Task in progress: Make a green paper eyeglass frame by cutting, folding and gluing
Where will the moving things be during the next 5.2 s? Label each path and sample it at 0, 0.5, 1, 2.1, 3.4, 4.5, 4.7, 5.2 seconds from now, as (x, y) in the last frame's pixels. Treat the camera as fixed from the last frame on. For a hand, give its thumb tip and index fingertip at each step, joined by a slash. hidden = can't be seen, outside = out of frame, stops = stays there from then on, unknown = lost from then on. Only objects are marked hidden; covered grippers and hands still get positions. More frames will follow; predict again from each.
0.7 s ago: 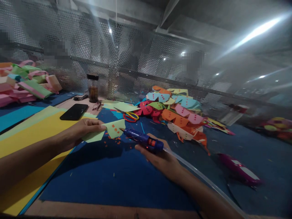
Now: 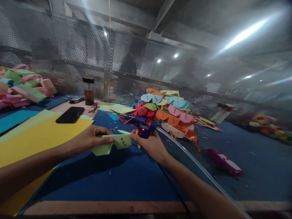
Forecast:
green paper eyeglass frame: (115, 140) (122, 134) (119, 130) (118, 130) (119, 130) (119, 130) (119, 130) (118, 127)
blue hot glue gun: (144, 127) (152, 124) (147, 128) (129, 141) (129, 143) (129, 142) (129, 142) (133, 138)
left hand: (117, 140)/(115, 142) (110, 130)/(110, 129) (108, 129)/(105, 132) (108, 130)/(105, 133) (108, 131)/(106, 134) (108, 131)/(105, 134) (108, 130)/(105, 134) (107, 128)/(103, 132)
right hand: (129, 133)/(136, 138) (137, 129)/(141, 135) (135, 134)/(140, 138) (126, 147)/(136, 150) (130, 147)/(137, 150) (131, 146)/(138, 150) (132, 146)/(139, 150) (128, 144)/(132, 148)

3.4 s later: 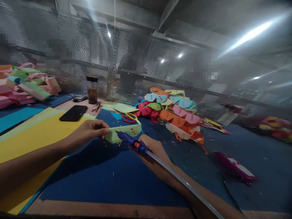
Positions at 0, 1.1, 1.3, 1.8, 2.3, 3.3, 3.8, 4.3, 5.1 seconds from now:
green paper eyeglass frame: (122, 130) (123, 129) (123, 130) (122, 127) (118, 120) (119, 122) (120, 123) (121, 128) (122, 131)
blue hot glue gun: (133, 143) (133, 142) (133, 142) (137, 138) (147, 141) (148, 147) (149, 142) (135, 138) (134, 142)
left hand: (112, 130)/(109, 133) (112, 130)/(109, 133) (112, 130)/(109, 133) (111, 127)/(107, 131) (107, 122)/(103, 125) (108, 124)/(104, 127) (108, 125)/(105, 128) (110, 128)/(107, 132) (112, 132)/(108, 134)
right hand: (134, 147)/(142, 151) (136, 147)/(142, 151) (136, 147)/(143, 151) (132, 144)/(136, 148) (142, 149)/(144, 149) (145, 154)/(153, 158) (142, 152)/(145, 152) (130, 145)/(136, 148) (135, 147)/(138, 148)

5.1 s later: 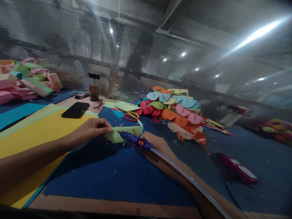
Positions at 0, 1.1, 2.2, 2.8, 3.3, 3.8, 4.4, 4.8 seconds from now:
right hand: (137, 145)/(140, 147) (137, 147)/(139, 146) (140, 146)/(141, 147) (139, 147)/(142, 148) (139, 147)/(143, 149) (140, 146)/(145, 150) stops

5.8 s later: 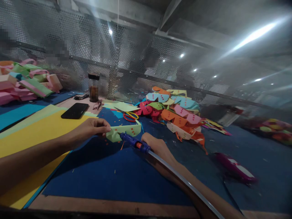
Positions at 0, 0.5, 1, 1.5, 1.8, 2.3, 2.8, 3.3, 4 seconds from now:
green paper eyeglass frame: (124, 129) (123, 127) (118, 116) (116, 115) (116, 116) (117, 116) (120, 121) stops
blue hot glue gun: (135, 143) (139, 139) (134, 140) (127, 139) (127, 140) (130, 138) (136, 135) stops
left hand: (113, 129)/(109, 132) (112, 128)/(109, 130) (107, 119)/(104, 121) (106, 117)/(103, 119) (107, 117)/(103, 120) (107, 118)/(104, 120) (110, 122)/(106, 124) stops
right hand: (139, 146)/(144, 148) (135, 144)/(140, 147) (127, 149)/(129, 146) (121, 147)/(126, 150) (121, 149)/(127, 151) (123, 147)/(127, 147) (129, 141)/(134, 143) (131, 139)/(138, 145) (132, 139)/(139, 145)

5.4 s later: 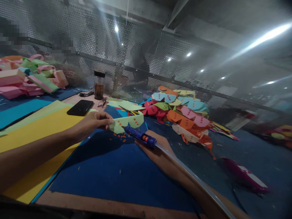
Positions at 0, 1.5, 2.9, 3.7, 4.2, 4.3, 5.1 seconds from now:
blue hot glue gun: (141, 136) (140, 137) (139, 137) (140, 137) (139, 137) (139, 137) (145, 132)
right hand: (139, 141)/(147, 147) (142, 142)/(149, 147) (142, 142)/(149, 147) (141, 141)/(148, 147) (142, 141)/(149, 147) (141, 142)/(149, 147) (136, 139)/(137, 140)

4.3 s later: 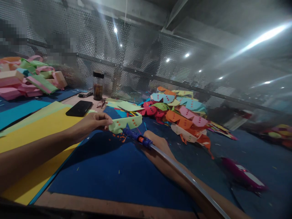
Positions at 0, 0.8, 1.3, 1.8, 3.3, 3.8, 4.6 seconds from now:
green paper eyeglass frame: (126, 122) (124, 118) (120, 112) (120, 113) (125, 124) (125, 126) (125, 132)
blue hot glue gun: (138, 137) (144, 132) (129, 138) (128, 137) (142, 141) (141, 142) (140, 154)
left hand: (115, 122)/(112, 124) (113, 120)/(110, 123) (111, 115)/(105, 118) (111, 116)/(107, 118) (115, 125)/(112, 126) (115, 125)/(111, 126) (113, 128)/(110, 129)
right hand: (140, 142)/(147, 147) (135, 139)/(136, 140) (124, 145)/(122, 138) (123, 144)/(123, 138) (145, 144)/(146, 143) (151, 140)/(150, 141) (153, 135)/(152, 145)

